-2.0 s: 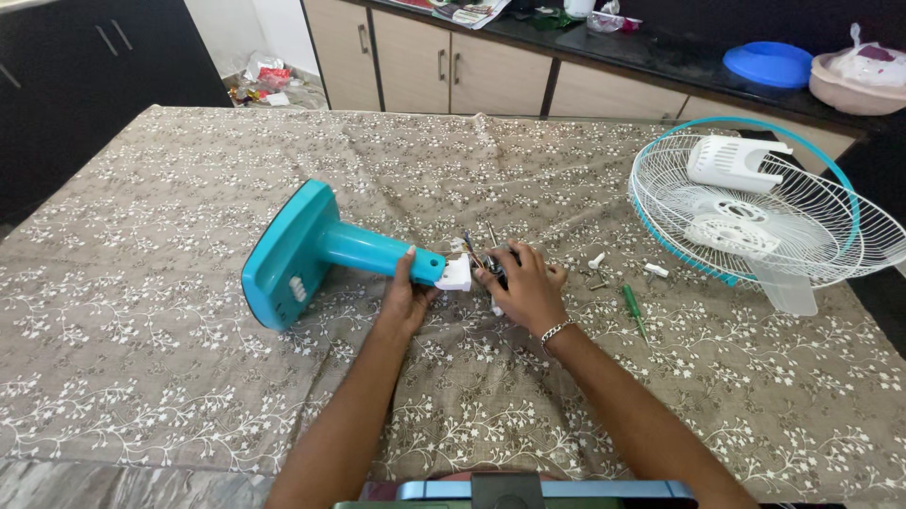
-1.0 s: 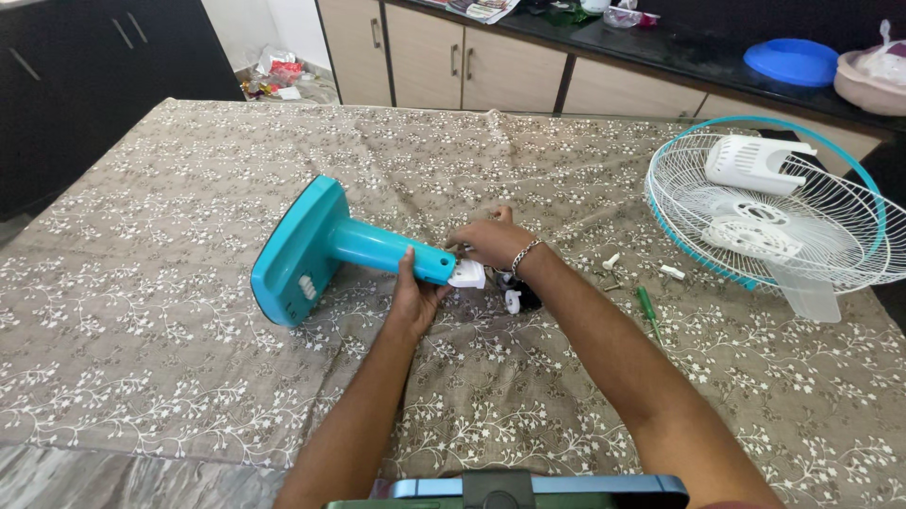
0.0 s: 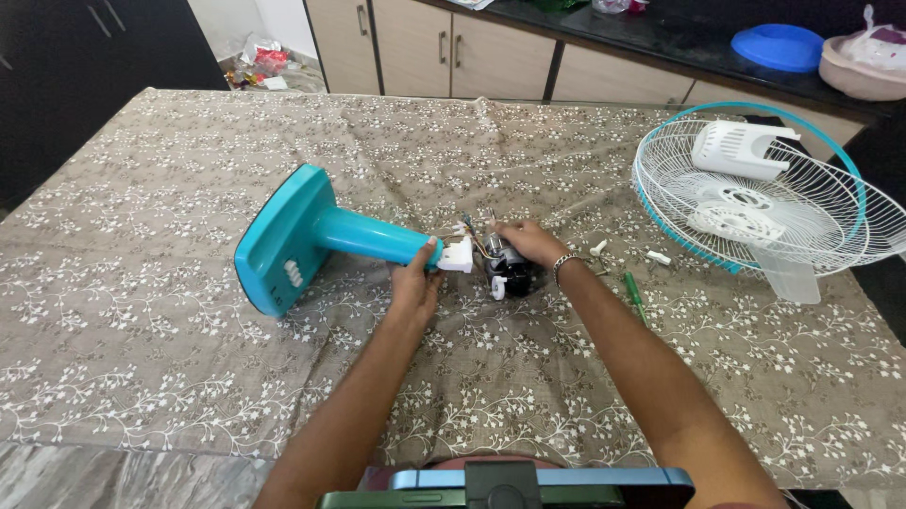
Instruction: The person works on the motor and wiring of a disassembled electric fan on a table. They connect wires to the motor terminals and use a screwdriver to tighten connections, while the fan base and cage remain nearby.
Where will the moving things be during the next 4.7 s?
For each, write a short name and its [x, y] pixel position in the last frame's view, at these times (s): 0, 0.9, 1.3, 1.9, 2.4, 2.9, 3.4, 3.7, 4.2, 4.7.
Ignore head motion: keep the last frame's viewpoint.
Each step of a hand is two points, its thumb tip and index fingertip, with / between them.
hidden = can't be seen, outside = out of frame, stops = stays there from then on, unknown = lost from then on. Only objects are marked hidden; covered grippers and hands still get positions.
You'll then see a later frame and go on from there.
teal fan base with stand: [319, 236] [313, 235] [319, 251] [317, 234] [317, 226] [320, 231] [333, 283] [322, 269] [322, 274] [318, 284]
left hand: [433, 244]/[412, 239] [415, 236]/[437, 233] [430, 243]/[441, 234] [414, 232]/[439, 234] [451, 248]/[453, 238] [455, 254]/[454, 239] stops
right hand: [488, 223]/[504, 232] [508, 203]/[502, 222] [523, 198]/[514, 216] [519, 201]/[511, 220] [519, 199]/[512, 219] [507, 211]/[506, 225] [503, 222]/[517, 204] [501, 227]/[511, 212] [511, 220]/[504, 225] [517, 214]/[508, 221]

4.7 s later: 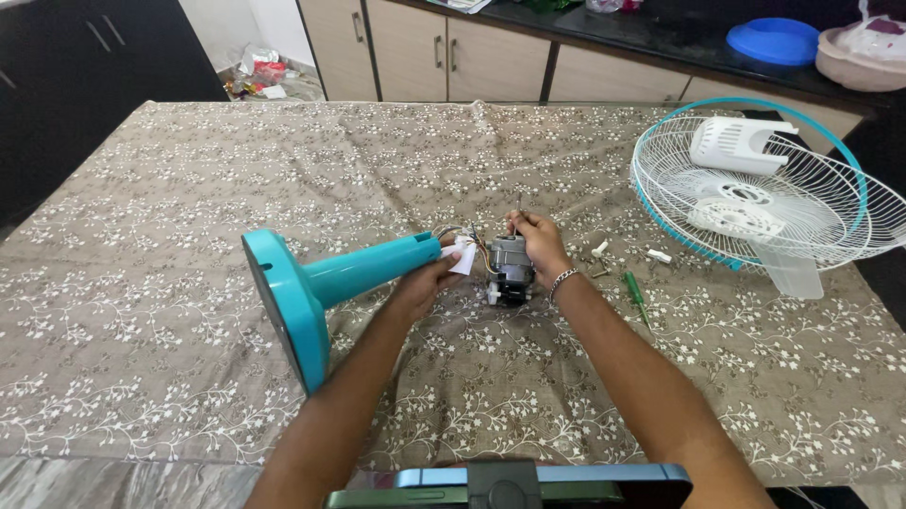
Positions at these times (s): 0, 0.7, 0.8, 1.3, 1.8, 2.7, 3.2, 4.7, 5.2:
teal fan base with stand: [319, 288] [314, 262] [315, 251] [325, 247] [286, 261] [299, 219] [309, 222] [332, 224] [326, 228]
white plastic pivot bracket: [462, 256] [463, 250] [466, 249] [461, 256] [462, 243] [449, 294] [455, 263] [460, 280] [460, 280]
left hand: [455, 257]/[455, 241] [422, 248]/[420, 239] [423, 245]/[427, 242] [430, 241]/[435, 241] [394, 236]/[381, 233] [362, 229]/[386, 215] [401, 224]/[402, 226] [406, 232]/[399, 237] [409, 237]/[376, 246]
right hand: [515, 214]/[506, 222] [528, 208]/[518, 213] [528, 207]/[518, 214] [512, 208]/[503, 214] [533, 199]/[520, 206] [495, 227]/[486, 234] [516, 216]/[506, 223] [459, 268]/[448, 239] [461, 267]/[459, 251]

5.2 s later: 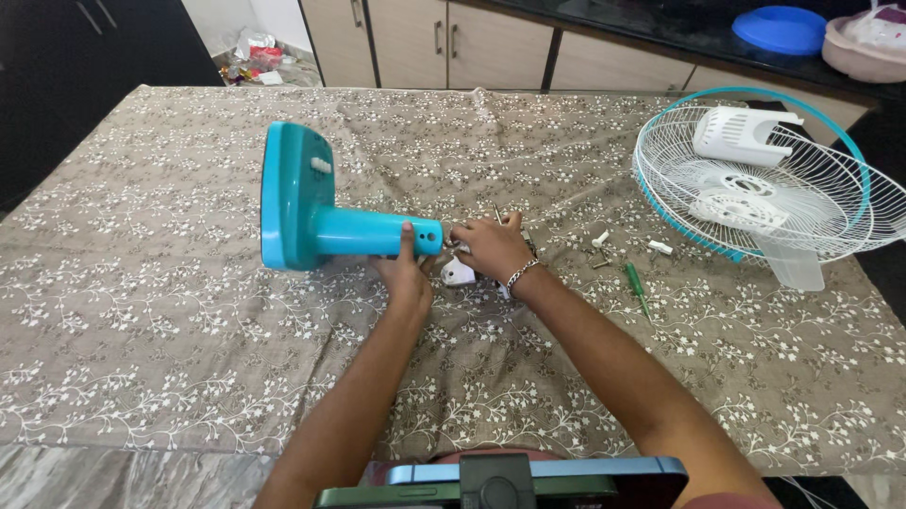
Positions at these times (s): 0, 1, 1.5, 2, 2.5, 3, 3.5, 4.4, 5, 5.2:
teal fan base with stand: [324, 219] [319, 228] [321, 233] [343, 230] [339, 230] [335, 224] [336, 227] [352, 226] stops
white plastic pivot bracket: [457, 273] [457, 273] [457, 273] [457, 273] [457, 273] [457, 273] [468, 262] [478, 253] stops
left hand: [408, 228]/[374, 238] [409, 241]/[389, 232] [410, 242]/[387, 236] [427, 249]/[418, 240] [424, 250]/[414, 243] [416, 250]/[408, 245] [420, 251]/[420, 248] [435, 248]/[433, 243] stops
right hand: [460, 259]/[459, 242] [453, 268]/[451, 241] [461, 243]/[464, 233] [460, 240]/[456, 227] [472, 252]/[463, 212] [484, 244]/[497, 232] [499, 236]/[505, 234] [518, 232]/[519, 234] stops

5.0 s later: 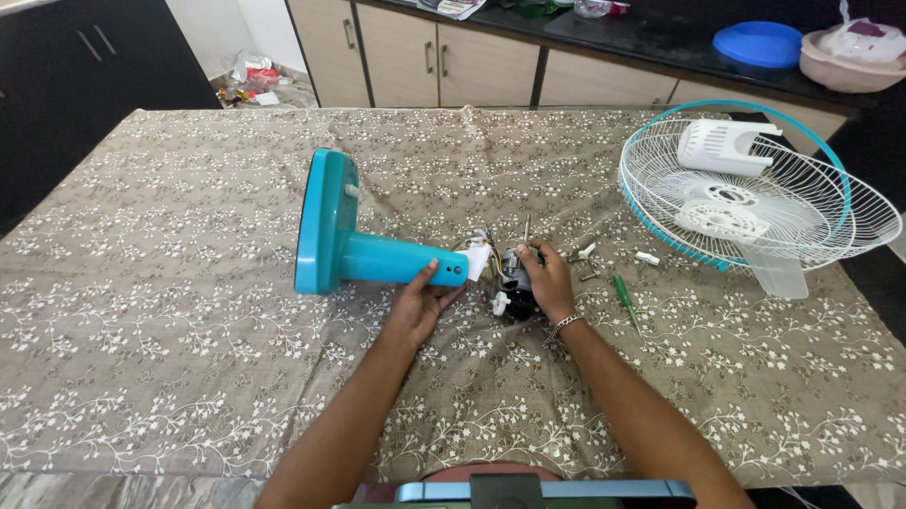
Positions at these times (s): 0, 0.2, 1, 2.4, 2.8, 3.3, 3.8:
right hand: [521, 249]/[521, 252] [517, 249]/[517, 251] [519, 249]/[513, 252] [524, 249]/[514, 252] [525, 240]/[519, 243] [529, 238]/[516, 243] [520, 236]/[522, 234]

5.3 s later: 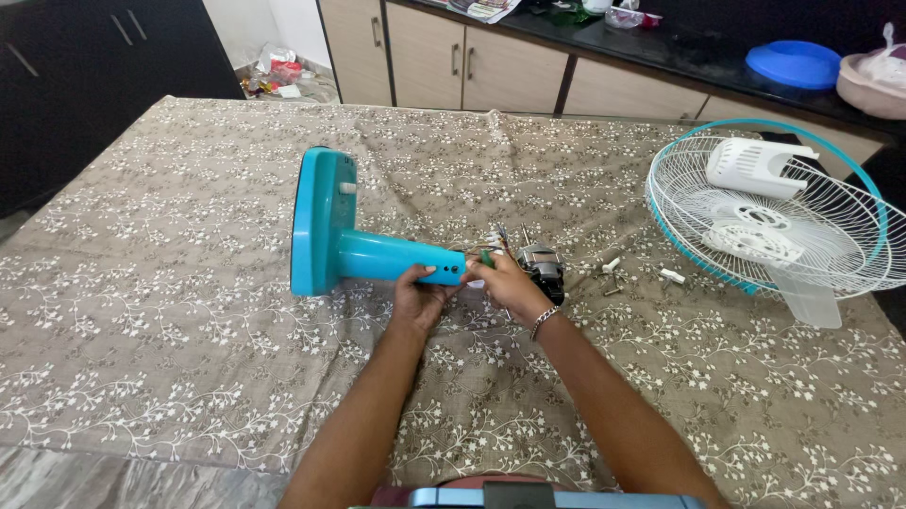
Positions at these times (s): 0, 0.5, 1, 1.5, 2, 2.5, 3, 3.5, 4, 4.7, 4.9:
green screwdriver: [487, 262] [483, 287] [482, 287] [482, 287] [483, 288] [504, 282] [661, 292] [636, 307] stops
white wing knob bolt: [671, 276] [671, 276] [671, 276] [671, 276] [671, 276] [671, 276] [672, 276] [672, 276] [676, 278] [466, 265] [452, 257]
right hand: [471, 264]/[466, 268] [464, 268]/[459, 279] [464, 266]/[460, 277] [466, 268]/[461, 276] [467, 268]/[459, 280] [492, 257]/[481, 266] [638, 278]/[654, 278] [679, 277]/[684, 269] [663, 282]/[679, 274] [464, 273]/[460, 257] [451, 268]/[450, 252]

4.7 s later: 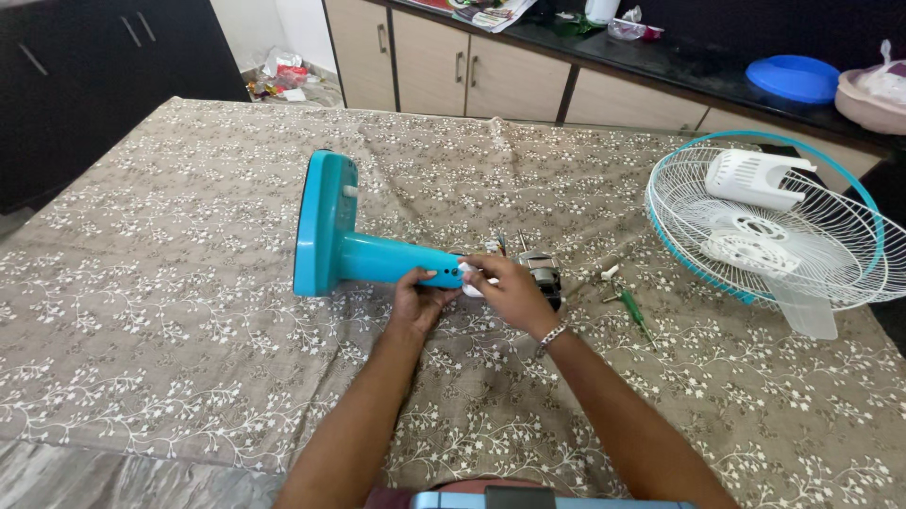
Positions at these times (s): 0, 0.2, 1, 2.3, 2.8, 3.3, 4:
white plastic pivot bracket: [477, 283] [480, 280] [493, 266] stops
white wing knob bolt: [467, 269] [454, 261] hidden [448, 272] stops
right hand: [465, 277]/[462, 261] [452, 272]/[451, 256] [445, 286]/[438, 264] [446, 307]/[459, 292] [446, 291]/[470, 283] [446, 291]/[442, 270] [448, 294]/[443, 261]

